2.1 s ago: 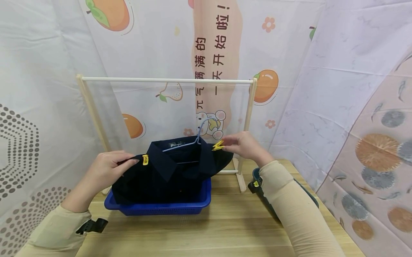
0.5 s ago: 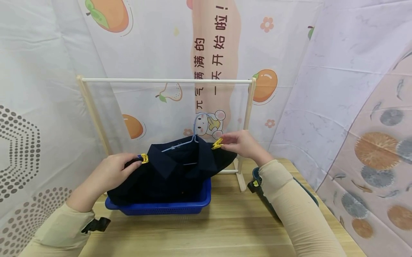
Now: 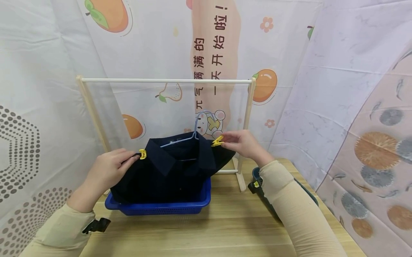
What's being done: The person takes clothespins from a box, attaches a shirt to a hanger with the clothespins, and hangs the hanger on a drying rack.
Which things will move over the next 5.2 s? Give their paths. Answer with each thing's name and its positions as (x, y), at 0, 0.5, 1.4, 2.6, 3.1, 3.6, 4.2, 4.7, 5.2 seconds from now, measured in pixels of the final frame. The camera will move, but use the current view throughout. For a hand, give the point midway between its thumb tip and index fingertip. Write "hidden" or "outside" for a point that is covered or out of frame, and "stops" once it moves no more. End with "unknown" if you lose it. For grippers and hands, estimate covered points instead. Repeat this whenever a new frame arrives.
dark navy shirt: (169, 173) (168, 169) (165, 166) (158, 163) (155, 161) (153, 161) (148, 160) (143, 159) (142, 159)
light blue hanger: (194, 136) (189, 128) (180, 122) (166, 115) (160, 113) (157, 112) (148, 110) (138, 109) (132, 109)
yellow clothespin: (217, 141) (213, 133) (206, 126) (192, 116) (186, 114) (183, 112) (173, 110) (163, 108) (157, 108)
yellow clothespin: (142, 154) (137, 150) (128, 147) (118, 144) (114, 143) (111, 143) (105, 142) (95, 143) (92, 143)
left hand: (134, 158) (128, 152) (118, 150) (109, 149) (105, 149) (102, 149) (95, 149) (86, 149) (82, 150)
right hand: (220, 141) (223, 136) (234, 131) (216, 141) (205, 146) (196, 152) (184, 158) unknown

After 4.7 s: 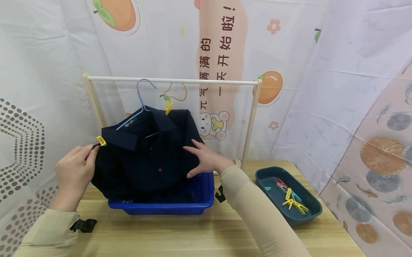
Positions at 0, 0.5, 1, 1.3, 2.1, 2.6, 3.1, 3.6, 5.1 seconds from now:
dark navy shirt: (148, 158) (147, 158) (147, 159) (147, 159) (149, 160) (148, 165) (148, 165) (146, 163) (149, 168)
light blue hanger: (144, 108) (138, 108) (139, 111) (140, 111) (142, 113) (145, 119) (145, 119) (142, 114) (148, 119)
yellow clothespin: (169, 108) (163, 108) (163, 109) (163, 110) (165, 113) (166, 119) (167, 120) (164, 114) (169, 119)
yellow clothespin: (101, 141) (97, 142) (99, 144) (100, 144) (103, 145) (106, 149) (105, 147) (102, 144) (109, 147)
left hand: (92, 147) (88, 148) (89, 150) (90, 150) (93, 152) (96, 155) (95, 154) (92, 150) (97, 152)

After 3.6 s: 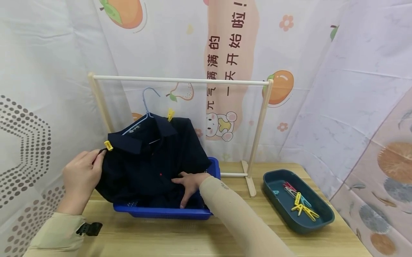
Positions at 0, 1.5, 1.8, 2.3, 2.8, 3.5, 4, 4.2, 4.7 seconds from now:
right hand: (172, 195) (175, 205) (178, 204) (177, 202) (170, 198) (173, 205) (176, 205) (176, 206) (179, 203)

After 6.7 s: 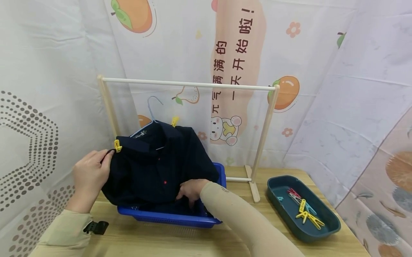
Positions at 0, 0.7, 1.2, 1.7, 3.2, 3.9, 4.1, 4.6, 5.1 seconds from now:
light blue hanger: (154, 121) (162, 119) (159, 118) (160, 122) (167, 126) (163, 124) (160, 122) (158, 117) (159, 115)
yellow clothespin: (175, 121) (182, 122) (180, 121) (180, 124) (185, 130) (182, 127) (180, 125) (179, 120) (179, 117)
yellow clothespin: (118, 146) (122, 147) (120, 146) (121, 148) (128, 151) (124, 150) (122, 149) (120, 146) (120, 146)
left hand: (107, 152) (109, 155) (107, 153) (107, 154) (114, 158) (111, 157) (109, 156) (106, 154) (105, 153)
right hand: (181, 207) (188, 205) (181, 200) (177, 209) (183, 209) (185, 203) (183, 200) (186, 191) (185, 181)

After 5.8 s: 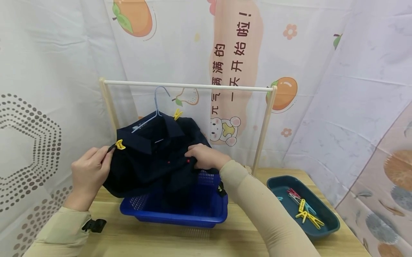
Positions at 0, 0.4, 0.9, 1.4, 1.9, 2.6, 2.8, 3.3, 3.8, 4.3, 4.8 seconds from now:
dark navy shirt: (160, 160) (159, 155) (161, 155) (166, 156) (174, 154) (187, 152) (191, 151) (202, 152) (215, 152) (227, 153) (241, 157)
light blue hanger: (157, 113) (155, 110) (158, 110) (164, 111) (172, 110) (183, 107) (187, 106) (197, 107) (209, 106) (223, 107) (236, 109)
yellow clothespin: (177, 114) (176, 110) (178, 111) (184, 113) (192, 111) (204, 108) (207, 108) (218, 109) (229, 108) (243, 109) (256, 111)
yellow clothespin: (120, 144) (118, 143) (120, 143) (126, 143) (134, 141) (145, 138) (148, 137) (159, 138) (171, 137) (184, 137) (197, 139)
left hand: (106, 151) (104, 148) (105, 149) (112, 149) (120, 146) (132, 142) (136, 142) (148, 140) (159, 140) (172, 141) (185, 143)
right hand: (187, 166) (188, 157) (190, 157) (197, 158) (206, 157) (221, 153) (226, 153) (237, 153) (251, 152) (266, 153) (281, 155)

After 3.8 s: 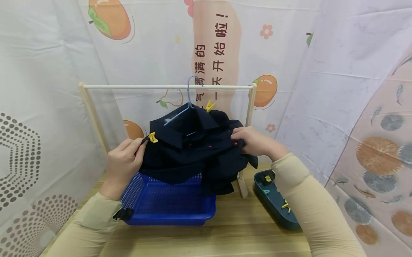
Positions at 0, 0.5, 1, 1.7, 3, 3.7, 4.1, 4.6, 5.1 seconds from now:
dark navy shirt: (198, 151) (209, 150) (223, 153) (224, 157) (215, 180) (216, 185) stops
light blue hanger: (190, 106) (203, 106) (216, 107) (216, 109) (222, 113) stops
yellow clothespin: (210, 106) (223, 107) (235, 109) (235, 110) (238, 115) stops
yellow clothespin: (153, 138) (166, 137) (179, 138) (180, 139) (184, 141) stops
left hand: (141, 141) (155, 142) (168, 143) (168, 145) (173, 145) stops
right hand: (233, 148) (247, 149) (261, 149) (262, 157) (250, 193) (242, 207) (243, 215) (244, 212) (245, 195)

